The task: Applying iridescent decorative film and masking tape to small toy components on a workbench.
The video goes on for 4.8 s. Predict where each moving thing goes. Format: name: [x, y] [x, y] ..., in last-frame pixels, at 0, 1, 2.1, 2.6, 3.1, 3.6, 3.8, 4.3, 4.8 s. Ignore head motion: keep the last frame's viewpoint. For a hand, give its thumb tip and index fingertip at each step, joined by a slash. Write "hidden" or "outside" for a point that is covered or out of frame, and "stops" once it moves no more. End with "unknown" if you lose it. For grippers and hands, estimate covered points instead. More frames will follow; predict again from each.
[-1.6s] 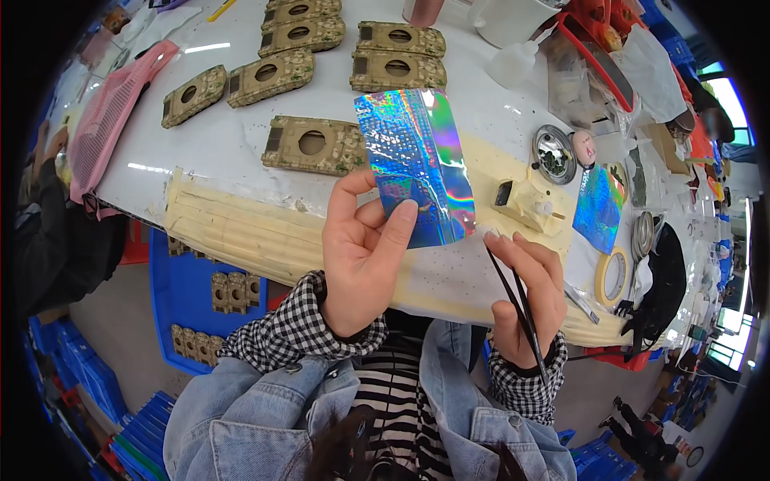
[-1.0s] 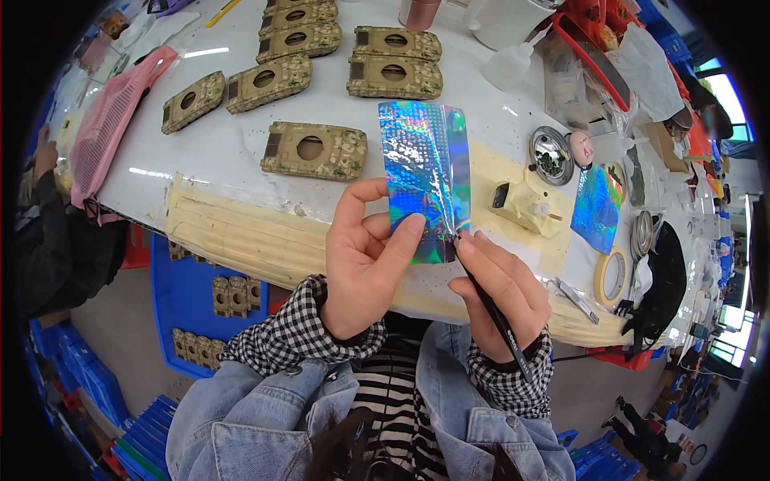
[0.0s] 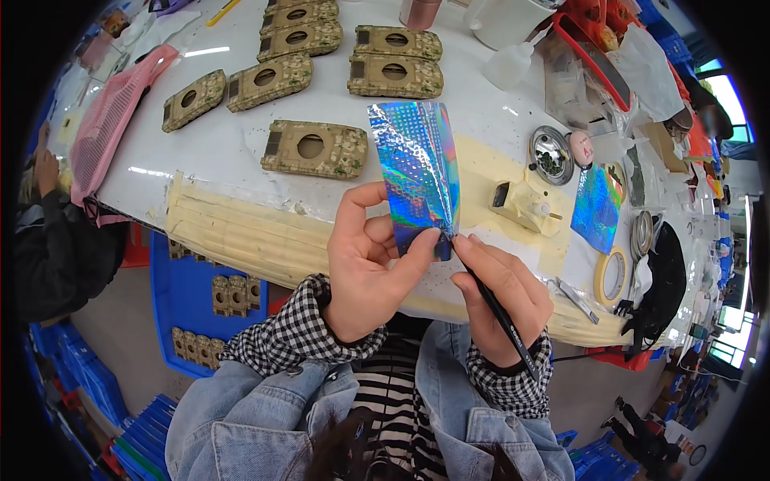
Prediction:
black tweezers: [497, 310] [480, 325] [477, 326] [483, 323] [472, 331] stops
right hand: [450, 275]/[463, 241] [438, 284]/[452, 249] [436, 285]/[445, 250] [437, 290]/[449, 253] [437, 284]/[445, 254] stops

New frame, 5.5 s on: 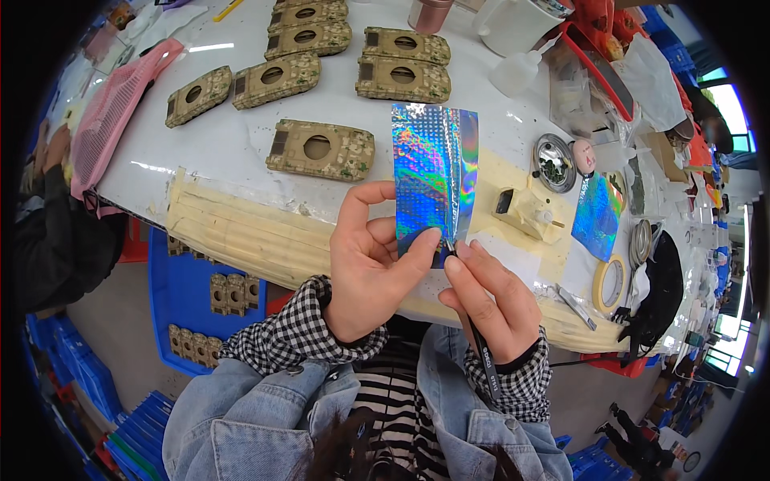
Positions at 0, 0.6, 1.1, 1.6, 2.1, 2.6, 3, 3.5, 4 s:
left hand: [431, 238]/[402, 186] [429, 229]/[403, 179] [429, 227]/[399, 179] [427, 228]/[398, 179] [426, 228]/[396, 179] [428, 226]/[397, 180] [426, 226]/[396, 179] [427, 225]/[396, 180] [408, 208]/[378, 169]
right hand: [440, 291]/[451, 257] [441, 293]/[450, 258] [440, 293]/[450, 256] [441, 293]/[451, 255] [438, 292]/[451, 255] [438, 293]/[447, 255] [439, 290]/[447, 255] [439, 291]/[449, 256] [456, 293]/[465, 263]

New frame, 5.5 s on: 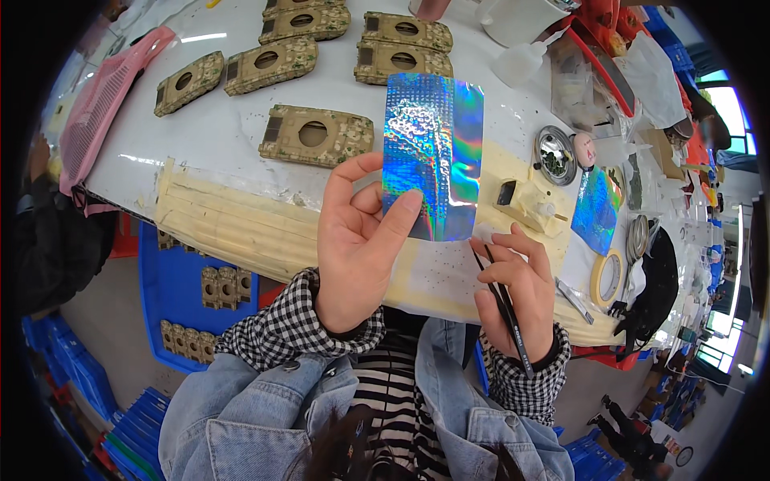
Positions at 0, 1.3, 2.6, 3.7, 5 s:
iridescent film sheet: [433, 158] [438, 161] [416, 146] hidden [437, 183]
black tweezers: [505, 308] [495, 298] [486, 312] [489, 312] [510, 303]
left hand: [412, 198]/[384, 155] [422, 215]/[423, 185] [417, 210]/[413, 156] unknown
right hand: [476, 287]/[487, 275] [450, 265]/[467, 227] [463, 275]/[470, 260] [462, 283]/[467, 267] [458, 282]/[481, 239]

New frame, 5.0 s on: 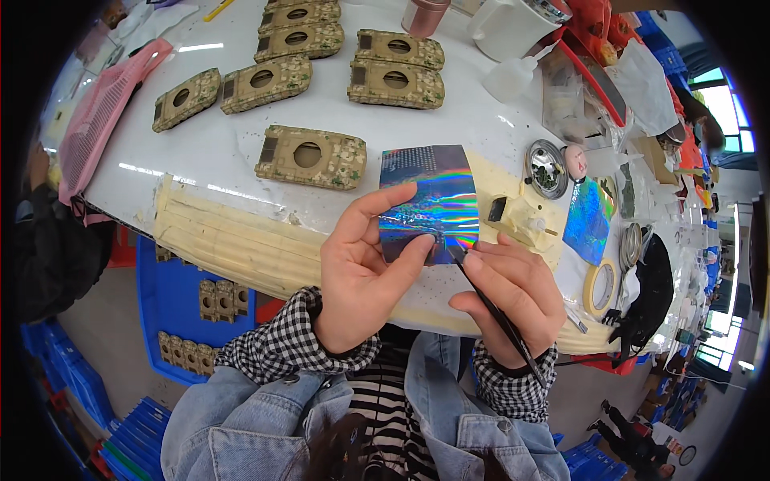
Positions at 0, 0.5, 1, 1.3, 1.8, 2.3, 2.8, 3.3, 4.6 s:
iridescent film sheet: [428, 202] [430, 197] [426, 199] [427, 197] [428, 198] [428, 196] [426, 186] stops
black tweezers: [500, 319] [492, 313] [492, 313] [492, 313] [498, 316] [495, 314] [494, 313] [496, 313] [477, 332]
right hand: [449, 299]/[471, 257] [443, 289]/[461, 252] [443, 283]/[459, 249] [445, 280]/[460, 247] [449, 283]/[467, 248] [446, 283]/[463, 248] [446, 283]/[460, 247] [446, 283]/[459, 247] [433, 296]/[441, 265]

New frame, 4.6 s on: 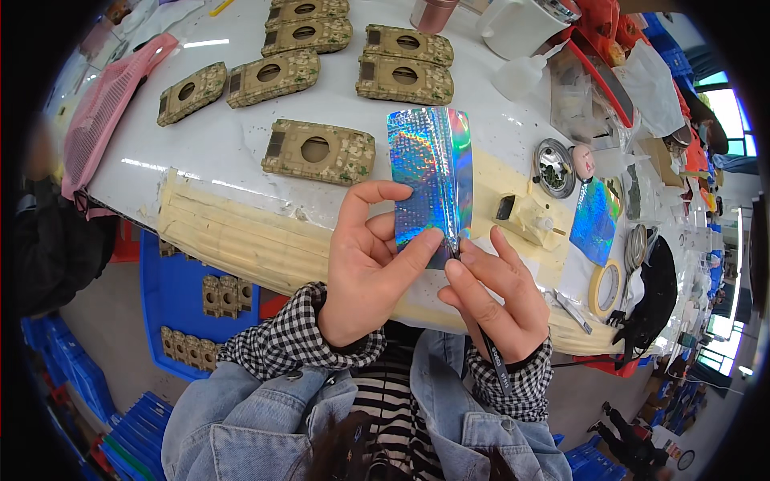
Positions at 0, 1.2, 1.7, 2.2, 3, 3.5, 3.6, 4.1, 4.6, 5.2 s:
iridescent film sheet: [431, 185] [413, 174] [430, 187] [417, 182] [414, 169] stops
black tweezers: [484, 331] [472, 332] [534, 331] [602, 323] [619, 332] [544, 387] [541, 385] [535, 386] stops
masking tape roll: [606, 289] [606, 289] [606, 289] [611, 290] [617, 304] [575, 342] [571, 340] [566, 340] [569, 339] [575, 340]
left hand: [431, 238]/[404, 190] [405, 225]/[377, 179] [424, 232]/[385, 173] [406, 212]/[378, 158] [357, 191]/[347, 149] [547, 372]/[562, 365] [542, 367]/[551, 360] [542, 360]/[548, 360] [540, 360]/[551, 356] [533, 355]/[550, 376]
right hand: [439, 294]/[449, 262] [438, 302]/[448, 284] [491, 344]/[502, 274] [598, 309]/[604, 306] [606, 319]/[608, 317] [529, 361]/[550, 352] [527, 361]/[548, 351] [523, 358]/[545, 351] [525, 359]/[548, 353] [528, 357]/[552, 352]

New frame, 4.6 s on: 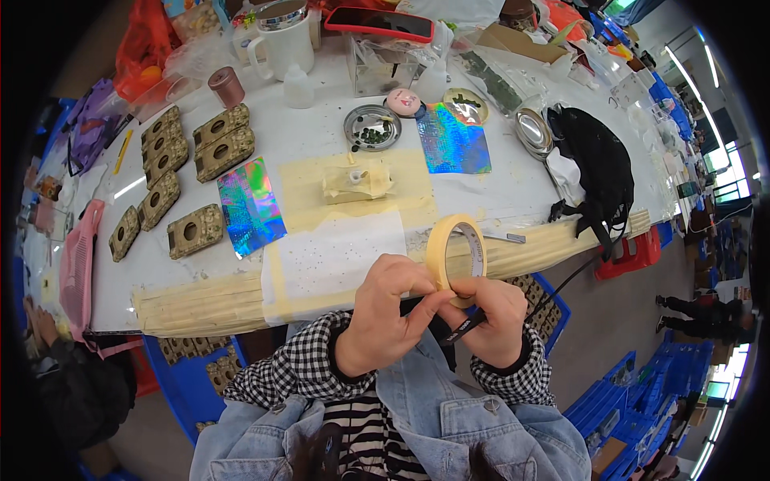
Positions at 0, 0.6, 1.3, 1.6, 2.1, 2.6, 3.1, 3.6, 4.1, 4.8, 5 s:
black tweezers: [466, 326] [460, 326] [460, 323] [454, 333] [462, 324] [454, 318] [454, 330] [470, 330] [481, 311] [583, 271] [544, 215]
masking tape roll: [456, 259] [462, 255] [463, 256] [456, 261] [457, 260] [465, 253] [450, 264] [455, 265] [477, 242] [547, 212] [550, 194]
small piece of masking tape: hidden hidden hidden hidden hidden hidden hidden hidden [464, 300] [461, 340] [432, 273]
left hand: [445, 296]/[429, 284] [433, 294]/[431, 304] [432, 295]/[419, 305] [436, 292]/[416, 287] [435, 293]/[430, 303] [435, 289]/[424, 289] [425, 308]/[424, 301] [435, 311]/[436, 318] [446, 318]/[437, 331] [446, 346]/[434, 363] [423, 287]/[395, 240]
right hand: [434, 303]/[452, 285] [436, 299]/[455, 281] [436, 300]/[456, 281] [428, 308]/[451, 289] [432, 306]/[454, 287] [439, 295]/[457, 279] [429, 313]/[449, 293] [434, 315]/[457, 293] [469, 295]/[481, 275] [559, 243]/[554, 238] [540, 209]/[547, 203]

